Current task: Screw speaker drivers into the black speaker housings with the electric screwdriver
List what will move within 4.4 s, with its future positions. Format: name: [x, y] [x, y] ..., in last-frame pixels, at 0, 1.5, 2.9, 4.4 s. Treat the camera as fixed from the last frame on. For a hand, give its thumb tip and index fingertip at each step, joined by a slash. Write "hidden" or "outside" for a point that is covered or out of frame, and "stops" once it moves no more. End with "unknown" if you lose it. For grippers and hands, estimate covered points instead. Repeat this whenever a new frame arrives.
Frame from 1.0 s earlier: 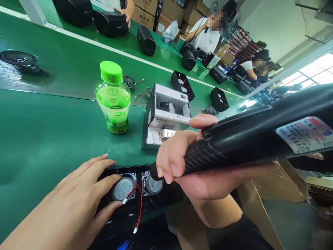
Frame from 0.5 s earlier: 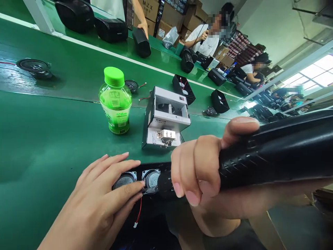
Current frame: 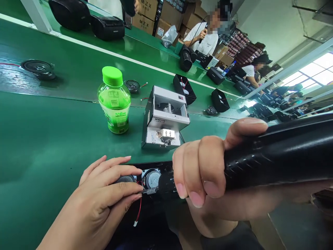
black electric screwdriver: [260, 157] [195, 129] [155, 146] [220, 208]
left hand: [132, 191]/[140, 191] [120, 193]/[126, 176] [123, 185]/[129, 175] [120, 190]/[130, 179]

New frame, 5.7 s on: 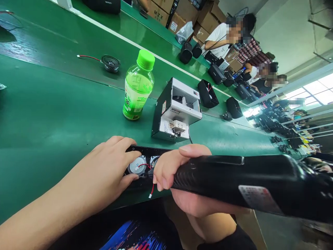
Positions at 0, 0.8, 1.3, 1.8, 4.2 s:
black electric screwdriver: hidden [226, 169] [214, 154] hidden [263, 97]
left hand: [133, 172]/[139, 163] [134, 173]/[140, 162] [133, 173]/[139, 165] [135, 172]/[139, 164] [123, 185]/[119, 136]

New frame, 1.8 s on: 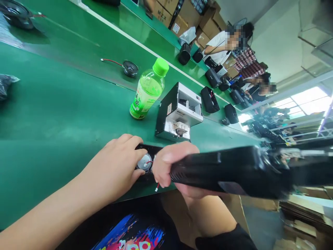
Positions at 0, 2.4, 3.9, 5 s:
black electric screwdriver: hidden [257, 108] [207, 120] [323, 126]
black speaker housing with two drivers: [148, 165] [147, 168] [157, 167] [155, 167]
left hand: [139, 169]/[143, 161] [128, 180]/[127, 134] [142, 185]/[140, 139] [133, 179]/[134, 138]

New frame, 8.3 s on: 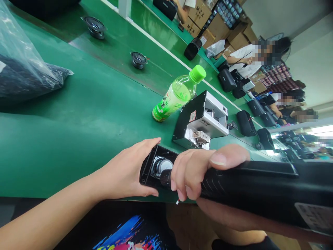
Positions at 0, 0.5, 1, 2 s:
black speaker housing with two drivers: [168, 172] [174, 175] [174, 175] [166, 172]
left hand: [155, 196]/[161, 138] [151, 167]/[169, 169] [157, 171]/[162, 179] [147, 186]/[155, 141]

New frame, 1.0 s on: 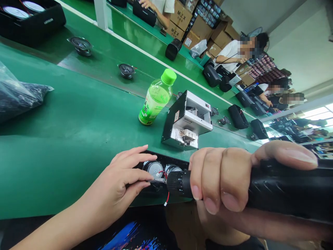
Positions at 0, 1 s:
black electric screwdriver: [265, 186] [204, 196]
black speaker housing with two drivers: [162, 177] [156, 174]
left hand: [144, 174]/[150, 181] [140, 191]/[142, 145]

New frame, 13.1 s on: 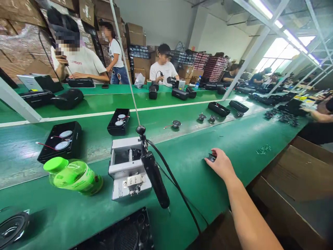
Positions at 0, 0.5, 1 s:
round black speaker driver: [213, 157] [192, 159] [192, 159]
right hand: [205, 158]/[208, 152] [187, 161]/[185, 154] [186, 151]/[190, 150]

